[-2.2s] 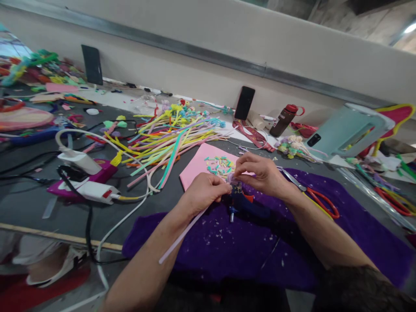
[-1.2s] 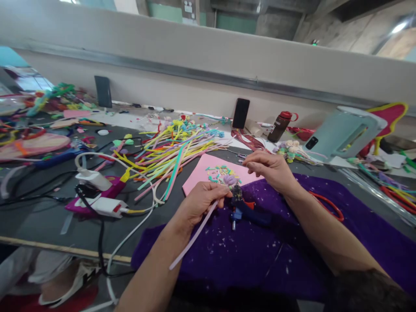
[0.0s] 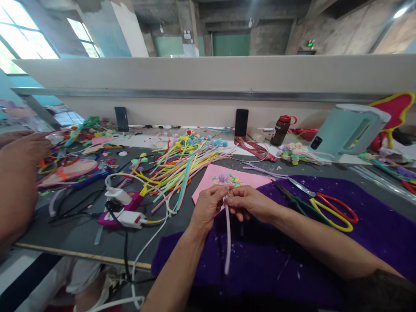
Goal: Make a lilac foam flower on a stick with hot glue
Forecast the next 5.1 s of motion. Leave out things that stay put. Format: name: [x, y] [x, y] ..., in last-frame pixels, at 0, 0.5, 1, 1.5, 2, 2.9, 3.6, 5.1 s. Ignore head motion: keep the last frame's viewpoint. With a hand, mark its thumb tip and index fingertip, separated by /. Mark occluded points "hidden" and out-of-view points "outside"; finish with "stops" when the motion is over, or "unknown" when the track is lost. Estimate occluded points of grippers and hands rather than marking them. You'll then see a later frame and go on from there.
lilac foam flower on a stick: [228, 222] [230, 224] [229, 219] [218, 219] [206, 215] [205, 215] [218, 218] [221, 222]
left hand: [229, 187]/[233, 188] [229, 187]/[233, 188] [229, 187]/[232, 190] [221, 185]/[225, 187] [215, 183]/[219, 183] [213, 183]/[218, 183] [226, 187]/[224, 193] [227, 186]/[224, 197]
right hand: [225, 200]/[232, 209] [226, 198]/[231, 208] [225, 199]/[230, 208] [245, 180]/[244, 183] [245, 183]/[244, 186] [223, 178]/[221, 179] [230, 191]/[230, 193] [228, 187]/[230, 187]

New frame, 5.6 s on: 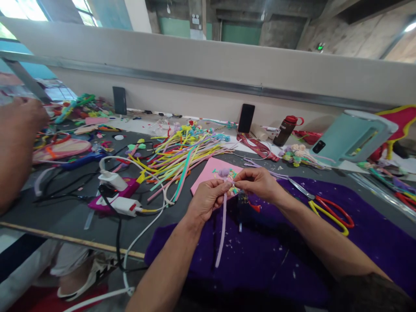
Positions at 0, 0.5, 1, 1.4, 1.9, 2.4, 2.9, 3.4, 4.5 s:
lilac foam flower on a stick: [224, 218] [225, 220] [222, 222] [221, 220] [220, 220] [224, 209] [226, 212] [225, 213] [232, 200]
left hand: [232, 182]/[228, 192] [234, 186]/[229, 194] [231, 185]/[228, 193] [232, 185]/[228, 192] [233, 185]/[228, 191] [231, 181]/[227, 190] [232, 181]/[227, 192] [232, 182]/[227, 191] [229, 185]/[230, 178]

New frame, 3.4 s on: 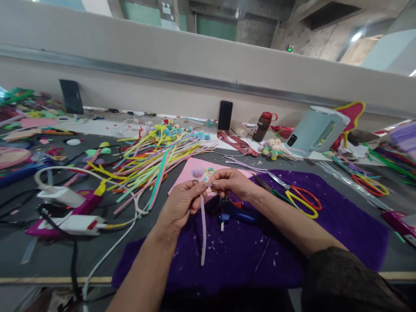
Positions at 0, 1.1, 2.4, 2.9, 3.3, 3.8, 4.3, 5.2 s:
lilac foam flower on a stick: [203, 217] [210, 202] [203, 210] [197, 213] [198, 218] [194, 216] [197, 201] [199, 199]
blue hot glue gun: [231, 211] [231, 211] [231, 211] [232, 206] [243, 187] [243, 189] [231, 203] [229, 210]
left hand: [209, 184]/[205, 193] [207, 187]/[208, 179] [207, 183]/[205, 192] [202, 182]/[200, 190] [205, 184]/[202, 194] [202, 182]/[199, 192] [197, 179]/[198, 186] [199, 179]/[201, 187]
right hand: [212, 185]/[211, 185] [214, 185]/[217, 187] [217, 193]/[215, 193] [242, 212]/[241, 205] [249, 202]/[235, 201] [246, 200]/[237, 210] [235, 218]/[233, 212] [237, 223]/[229, 205]

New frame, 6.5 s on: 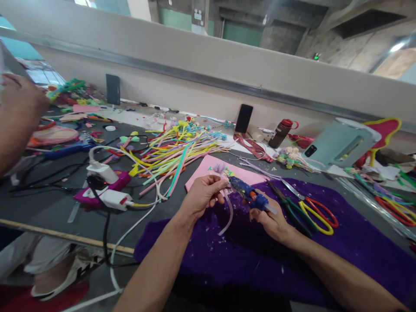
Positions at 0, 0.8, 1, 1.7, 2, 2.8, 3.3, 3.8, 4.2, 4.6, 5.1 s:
lilac foam flower on a stick: [228, 200] [231, 201] [227, 198] [222, 197] [220, 195] [221, 202] [217, 204] stops
blue hot glue gun: [250, 194] [252, 195] [256, 189] [259, 188] [256, 186] [261, 190] [262, 191] [259, 192] [258, 192] [256, 191] [254, 192]
left hand: [229, 182]/[225, 188] [231, 182]/[227, 189] [229, 181]/[227, 187] [222, 175]/[225, 181] [221, 174]/[223, 179] [224, 180]/[220, 187] [225, 184]/[222, 192] stops
right hand: [251, 210]/[253, 212] [252, 209]/[250, 211] [259, 202]/[257, 216] [263, 198]/[249, 199] [258, 196]/[248, 199] [266, 200]/[254, 206] [264, 205]/[261, 221] [260, 207]/[255, 215] [259, 208]/[258, 217] [257, 206]/[257, 216] [255, 206]/[257, 213]

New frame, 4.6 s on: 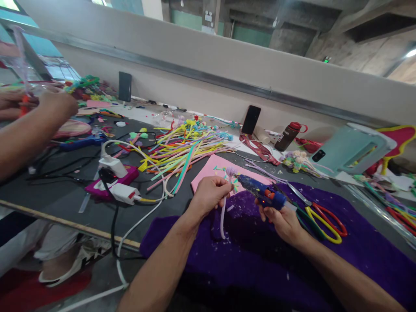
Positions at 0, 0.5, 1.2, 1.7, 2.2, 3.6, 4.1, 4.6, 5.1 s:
blue hot glue gun: [263, 192] [261, 193] [261, 195] [260, 195] [261, 195] [258, 181] [255, 191] [257, 191] [257, 196]
left hand: [233, 186]/[229, 194] [233, 186]/[229, 194] [233, 186]/[229, 194] [233, 186]/[229, 193] [234, 186]/[229, 194] [230, 180]/[223, 184] [232, 181]/[225, 187] [232, 181]/[225, 187] [235, 180]/[229, 187]
right hand: [264, 208]/[263, 218] [262, 208]/[263, 214] [262, 210]/[263, 218] [261, 211]/[263, 218] [262, 211]/[263, 218] [258, 190]/[257, 184] [257, 201]/[258, 192] [260, 200]/[264, 194] [262, 206]/[265, 194]

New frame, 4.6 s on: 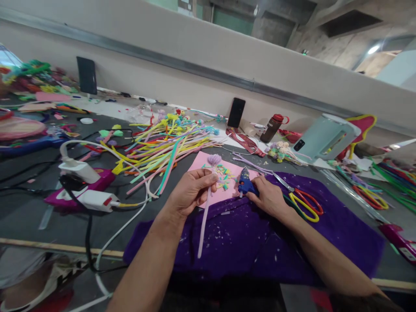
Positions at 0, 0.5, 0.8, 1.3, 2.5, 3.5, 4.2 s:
lilac foam flower on a stick: [206, 207] [210, 207] [213, 212] [213, 212] [201, 221] stops
blue hot glue gun: [245, 184] [245, 189] [251, 194] stops
left hand: [219, 177]/[212, 184] [222, 176]/[217, 183] [226, 178]/[222, 190] [225, 178]/[221, 189] [234, 198]/[231, 206] [233, 203]/[232, 209] [233, 201]/[233, 208]
right hand: [248, 193]/[252, 186] [250, 198]/[252, 187] [240, 194]/[238, 185] [230, 186]/[230, 184] [244, 182]/[243, 184] [242, 188]/[241, 191] [241, 189]/[240, 190]

